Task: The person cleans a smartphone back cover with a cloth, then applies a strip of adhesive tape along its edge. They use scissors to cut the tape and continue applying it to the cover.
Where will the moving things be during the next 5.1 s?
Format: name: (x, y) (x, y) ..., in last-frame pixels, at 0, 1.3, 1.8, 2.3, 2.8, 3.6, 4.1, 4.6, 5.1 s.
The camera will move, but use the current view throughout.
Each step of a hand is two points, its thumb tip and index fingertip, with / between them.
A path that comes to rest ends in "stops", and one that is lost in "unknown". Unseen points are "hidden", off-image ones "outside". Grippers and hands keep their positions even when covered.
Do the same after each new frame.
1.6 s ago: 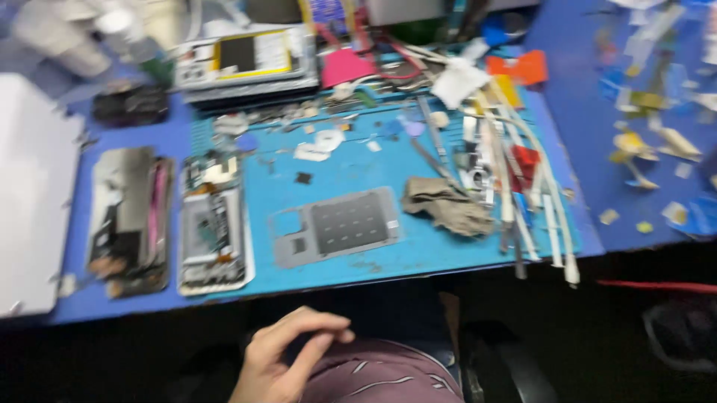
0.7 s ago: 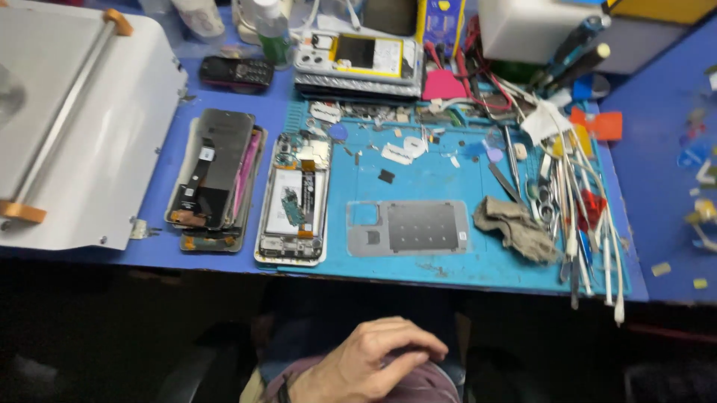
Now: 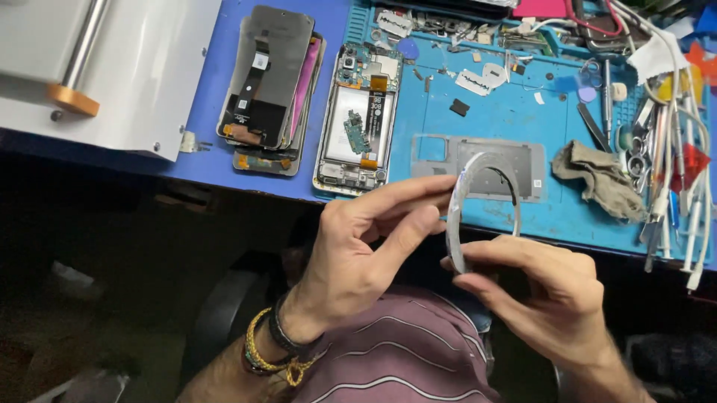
thin roll of adhesive tape: (484, 210) (518, 256) (527, 241) (547, 246) (485, 249) (500, 242) (498, 219) (503, 246) (526, 227)
left hand: (435, 225)/(455, 186) (448, 224)/(468, 206) (450, 239)/(465, 216) (504, 260)/(538, 228) (449, 215)/(454, 199) (471, 228)/(487, 200) (474, 237)/(475, 207) (479, 233)/(492, 205) (443, 222)/(445, 202)
right hand: (463, 285)/(469, 254) (554, 315)/(485, 238) (544, 259)/(533, 237) (519, 255)/(503, 253) (522, 302)/(505, 262) (523, 306)/(520, 253) (496, 300)/(509, 251) (521, 293)/(520, 245) (559, 248)/(554, 228)

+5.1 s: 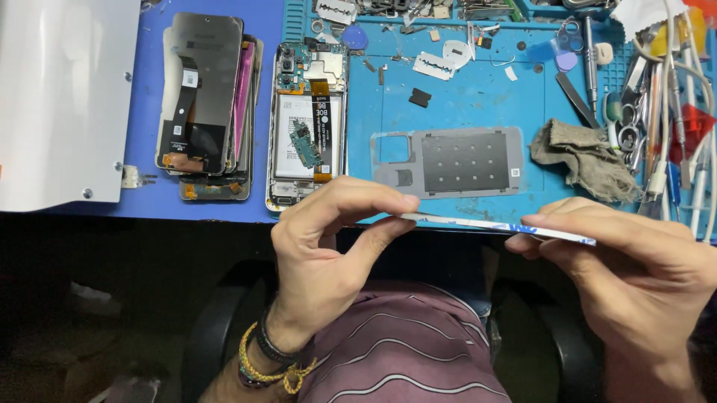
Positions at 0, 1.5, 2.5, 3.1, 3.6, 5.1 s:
thin roll of adhesive tape: (502, 227) (537, 231) (518, 207) (525, 236) (537, 218) (544, 214)
left hand: (409, 229)/(405, 210) (467, 239)/(468, 197) (489, 244)/(503, 218) (483, 273)/(492, 252) (461, 289)/(449, 206) (458, 258)/(452, 254)
right hand: (545, 243)/(537, 222) (591, 252)/(571, 235) (519, 281)/(493, 220) (480, 323)/(482, 259) (463, 305)/(477, 247) (531, 270)/(488, 223)

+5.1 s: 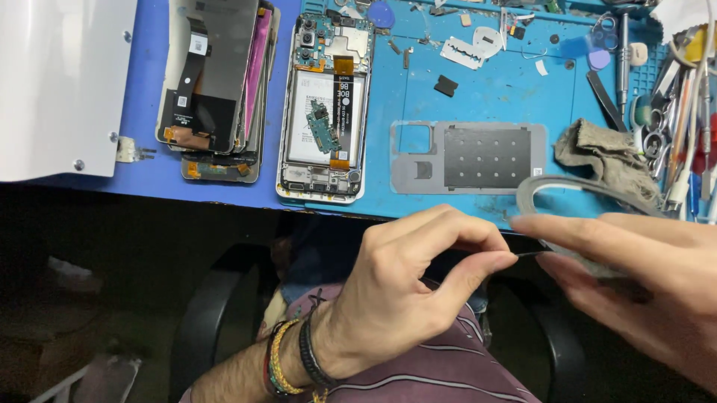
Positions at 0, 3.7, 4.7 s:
thin roll of adhesive tape: (592, 218) (603, 134) (623, 187)
grey smartphone back cover: (468, 158) (457, 145) (462, 123)
left hand: (499, 260)/(497, 256) (473, 197)/(462, 149) (449, 165)/(422, 119)
right hand: (558, 274)/(519, 222) (598, 148)/(579, 168) (592, 155)/(586, 182)

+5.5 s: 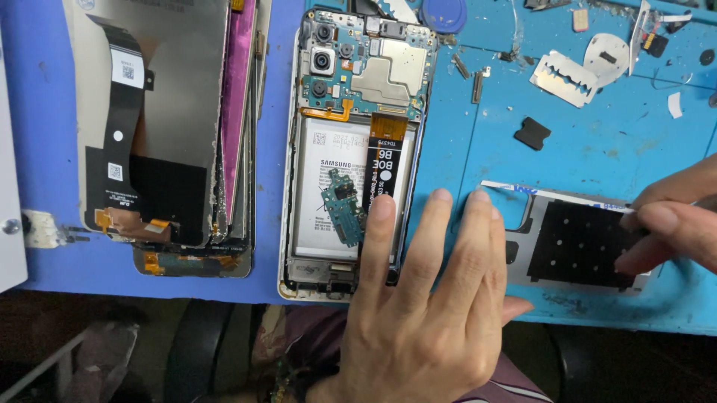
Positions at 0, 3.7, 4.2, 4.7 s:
thin roll of adhesive tape: (697, 241) hidden hidden (705, 209)
left hand: (518, 281)/(496, 219) (571, 258)/(507, 180) (560, 264)/(507, 182) (503, 226)/(511, 191)

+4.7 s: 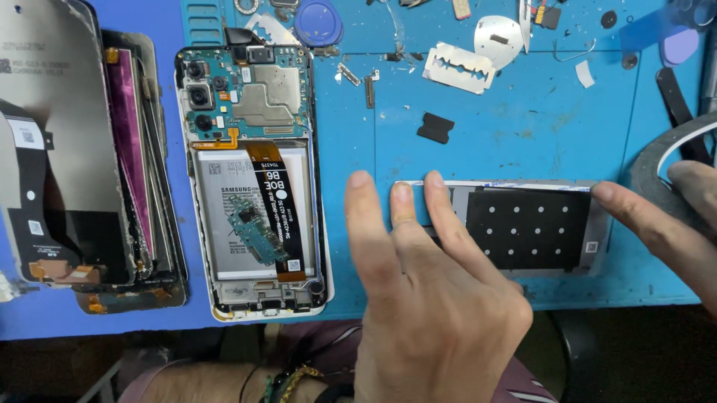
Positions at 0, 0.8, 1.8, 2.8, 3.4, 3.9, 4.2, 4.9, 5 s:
left hand: (428, 216)/(427, 182) (431, 241)/(445, 173) (527, 296)/(462, 188) (574, 321)/(482, 194) (565, 318)/(482, 194) (564, 316)/(482, 193) (562, 313)/(484, 193) (555, 292)/(485, 189) (554, 294)/(483, 190)
right hand: (607, 187)/(661, 221) (591, 210)/(630, 171) (602, 213)/(609, 183) (596, 215)/(624, 178) (592, 215)/(632, 180) (593, 223)/(627, 181) (607, 221)/(603, 188) (600, 214)/(604, 179) (607, 210)/(594, 179)

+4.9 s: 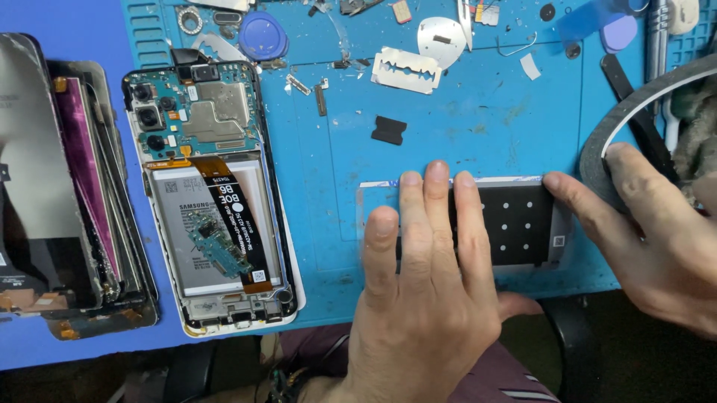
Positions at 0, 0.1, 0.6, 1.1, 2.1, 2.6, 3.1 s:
thin roll of adhesive tape: (656, 132) (657, 132) (656, 130) (657, 130) (665, 128) (663, 141) (715, 140)
left hand: (539, 279)/(461, 181) (538, 281)/(459, 182) (534, 277)/(462, 179) (534, 277)/(463, 179) (585, 298)/(530, 185) (585, 321)/(524, 190) (569, 332)/(531, 195)
right hand: (582, 197)/(584, 161) (589, 192)/(575, 162) (586, 201)/(576, 165) (588, 202)/(579, 165) (586, 203)/(553, 171) (621, 217)/(585, 181) (611, 185)/(658, 185)

